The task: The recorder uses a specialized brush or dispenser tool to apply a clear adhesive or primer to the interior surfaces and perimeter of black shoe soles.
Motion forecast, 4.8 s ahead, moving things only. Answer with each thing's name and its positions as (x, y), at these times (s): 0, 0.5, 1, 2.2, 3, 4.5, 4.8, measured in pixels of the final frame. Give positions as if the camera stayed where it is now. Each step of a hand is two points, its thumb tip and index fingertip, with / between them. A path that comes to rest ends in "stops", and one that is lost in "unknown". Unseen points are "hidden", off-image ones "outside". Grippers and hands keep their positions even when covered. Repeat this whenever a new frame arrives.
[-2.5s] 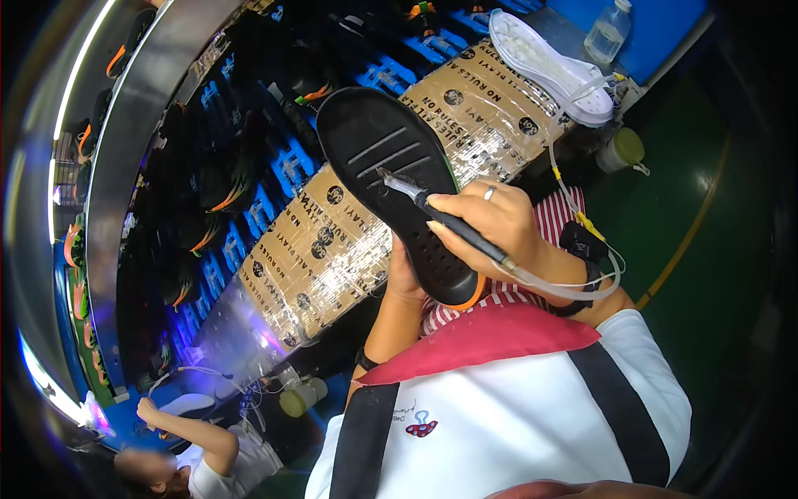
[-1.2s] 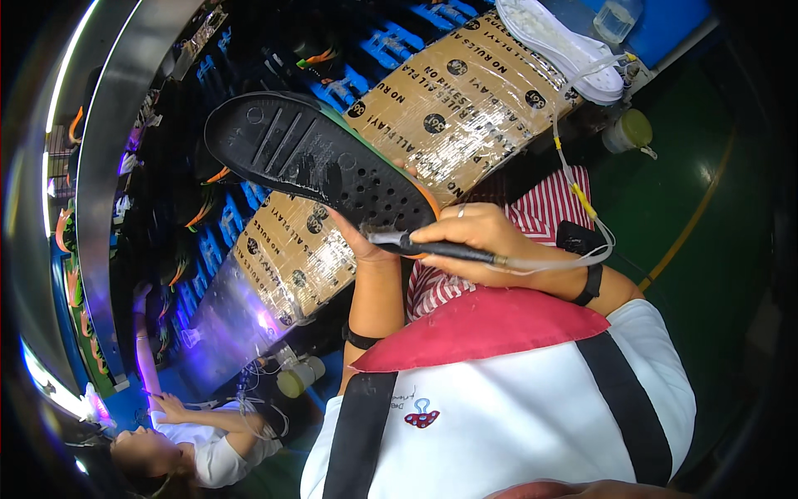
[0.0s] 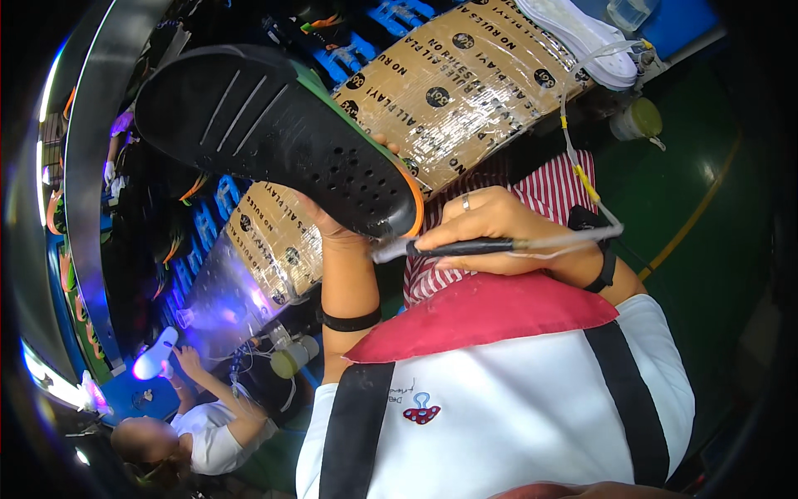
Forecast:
black-handled glue brush with feed tube: (456, 248) (456, 234) (472, 247) (492, 153) (479, 86) (422, 192) (428, 196)
black sole with orange-green trim: (281, 135) (394, 102) (447, 126) (369, 141) (424, 153) hidden hidden
left hand: (283, 193)/(343, 126) (343, 151)/(380, 132) (392, 135)/(417, 148) (294, 167)/(354, 123) (379, 189)/(454, 163) unknown
right hand: (445, 270)/(424, 247) (448, 255)/(431, 238) (463, 265)/(446, 251) (496, 169)/(483, 142) (458, 88)/(463, 74) (413, 192)/(409, 171) (414, 205)/(407, 179)

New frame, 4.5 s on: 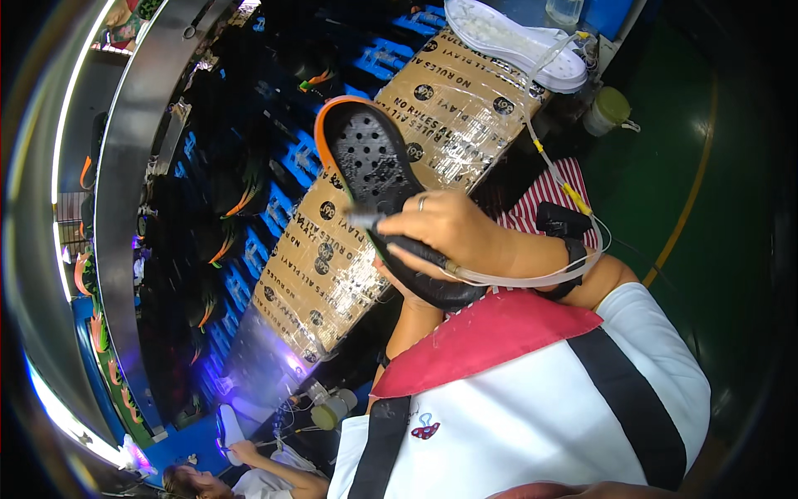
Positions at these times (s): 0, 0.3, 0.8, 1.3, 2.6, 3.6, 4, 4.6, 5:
black-handled glue brush with feed tube: (407, 243) (412, 246) (428, 277) (436, 273) (449, 283) (449, 276) (469, 186) (452, 258) (486, 196)
black sole with orange-green trim: hidden hidden (322, 202) (289, 205) (427, 204) (414, 225) (420, 233) (396, 209) (362, 212)
right hand: (400, 245)/(392, 228) (402, 256)/(391, 235) (417, 294)/(396, 273) (435, 301)/(417, 281) (450, 303)/(430, 295) (449, 292)/(433, 274) (459, 194)/(452, 184) (442, 270)/(430, 252) (478, 204)/(467, 188)

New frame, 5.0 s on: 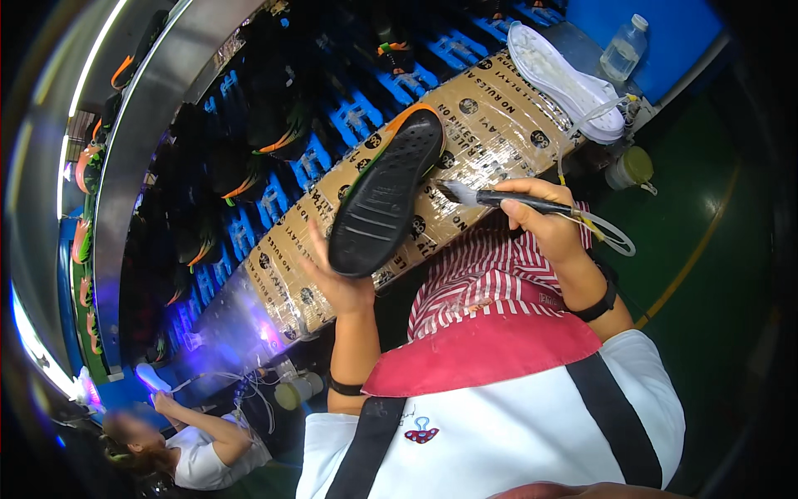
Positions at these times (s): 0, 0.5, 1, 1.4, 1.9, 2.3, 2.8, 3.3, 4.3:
black-handled glue brush with feed tube: (511, 200) (532, 195) (536, 204) (529, 210) (508, 210) (511, 203) (528, 188) (527, 205) (500, 200)
black sole with orange-green trim: (387, 191) (296, 124) (168, 5) outside outside outside outside outside hidden
black sole with orange-green trim: (90, 168) (90, 168) (90, 168) (90, 161) (90, 155) (66, 157) (394, 206) (396, 192) (436, 200)
left hand: (309, 249)/(328, 214) (205, 253)/(175, 203) (150, 26)/(115, 68) (98, 121)/(61, 170) (107, 145)/(86, 169) (87, 199)/(79, 199) (391, 293)/(370, 289) (359, 240)/(383, 219) (418, 232)/(455, 213)
right hand: (503, 204)/(495, 189) (527, 195)/(517, 184) (529, 205)/(520, 195) (522, 210)/(514, 199) (505, 212)/(497, 203) (508, 203)/(500, 195) (532, 187)/(523, 179) (529, 203)/(519, 190) (481, 204)/(478, 186)

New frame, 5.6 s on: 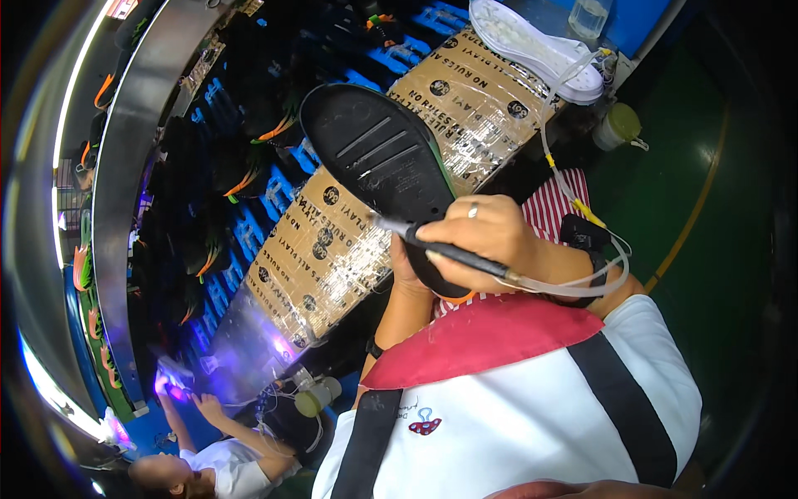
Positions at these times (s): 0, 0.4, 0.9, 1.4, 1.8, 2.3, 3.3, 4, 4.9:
black-handled glue brush with feed tube: (451, 251) (449, 237) (446, 259) (453, 277) (451, 268) (465, 285) (456, 267) (477, 210) (426, 164)
black sole with orange-green trim: (389, 177) (359, 181) (337, 179) (316, 181) (366, 166) (442, 168) (444, 197) (361, 193) hidden
left hand: (385, 232)/(423, 207) (360, 223)/(407, 187) (339, 216)/(378, 175) (320, 231)/(363, 181) (334, 220)/(371, 184) (376, 203)/(402, 185) (401, 196)/(419, 191) (329, 220)/(365, 183) unknown
right hand: (441, 255)/(434, 235) (443, 255)/(434, 233) (440, 271)/(427, 250) (447, 298)/(427, 279) (450, 294)/(432, 277) (461, 299)/(441, 288) (457, 287)/(440, 272) (477, 223)/(463, 201) (411, 160)/(414, 146)

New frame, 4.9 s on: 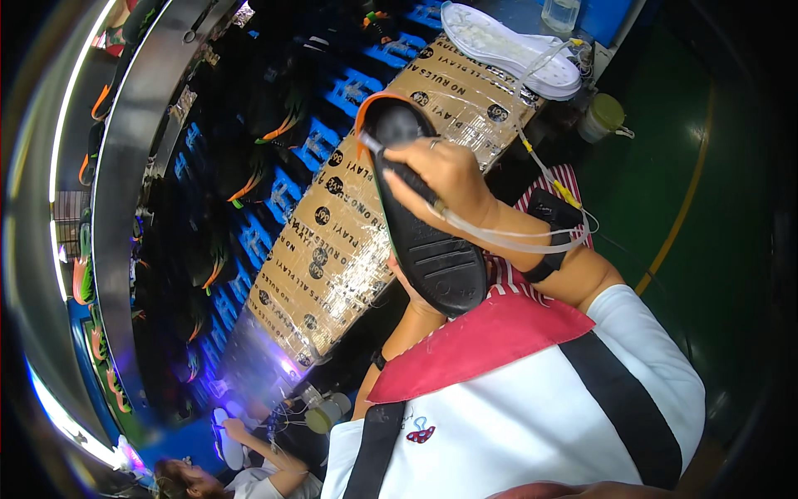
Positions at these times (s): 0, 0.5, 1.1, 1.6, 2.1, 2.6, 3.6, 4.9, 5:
black-handled glue brush with feed tube: (409, 178) (403, 209) (408, 228) (414, 282) (432, 281) (438, 292) (438, 298) (457, 198) (459, 187)
black sole with orange-green trim: hidden hidden hidden (336, 195) (300, 200) (330, 181) (424, 224) (403, 245) (401, 242)
right hand: (395, 175)/(396, 161) (394, 202)/(391, 183) (395, 242)/(393, 223) (408, 294)/(391, 275) (429, 307)/(411, 290) (437, 310)/(416, 293) (438, 310)/(419, 300) (445, 201)/(441, 196) (451, 186)/(446, 182)

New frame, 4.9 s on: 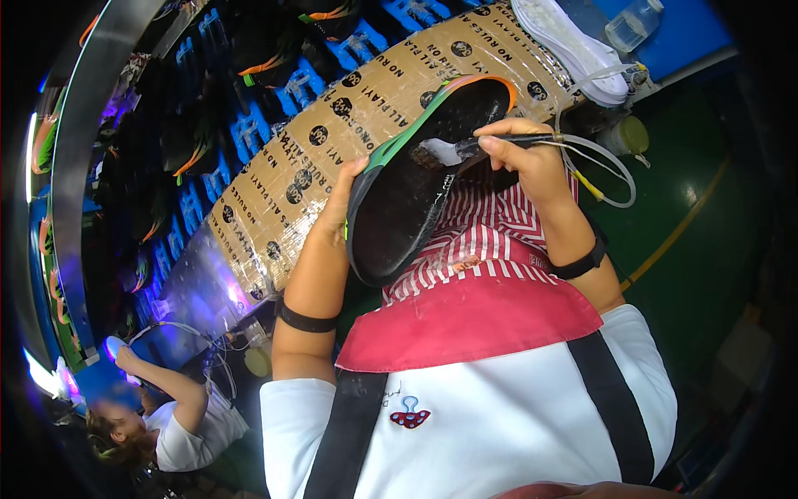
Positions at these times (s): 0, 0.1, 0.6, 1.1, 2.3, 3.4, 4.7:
black-handled glue brush with feed tube: (496, 142) (501, 133) (488, 146) (513, 148) (515, 157) (494, 129) (561, 117)
black sole with orange-green trim: (415, 177) (415, 173) (382, 144) (325, 114) hidden hidden hidden
black sole with orange-green trim: (44, 147) (44, 147) (44, 147) (44, 147) (44, 147) hidden (345, 149)
left hand: (361, 153)/(395, 157) (357, 154)/(395, 155) (303, 152)/(358, 130) (248, 196)/(207, 151) outside (64, 95)/(60, 99) (317, 205)/(337, 180)
right hand: (484, 141)/(478, 136) (494, 128)/(487, 124) (477, 158)/(473, 138) (502, 153)/(497, 137) (507, 158)/(503, 145) (502, 129)/(493, 117) (582, 124)/(569, 105)

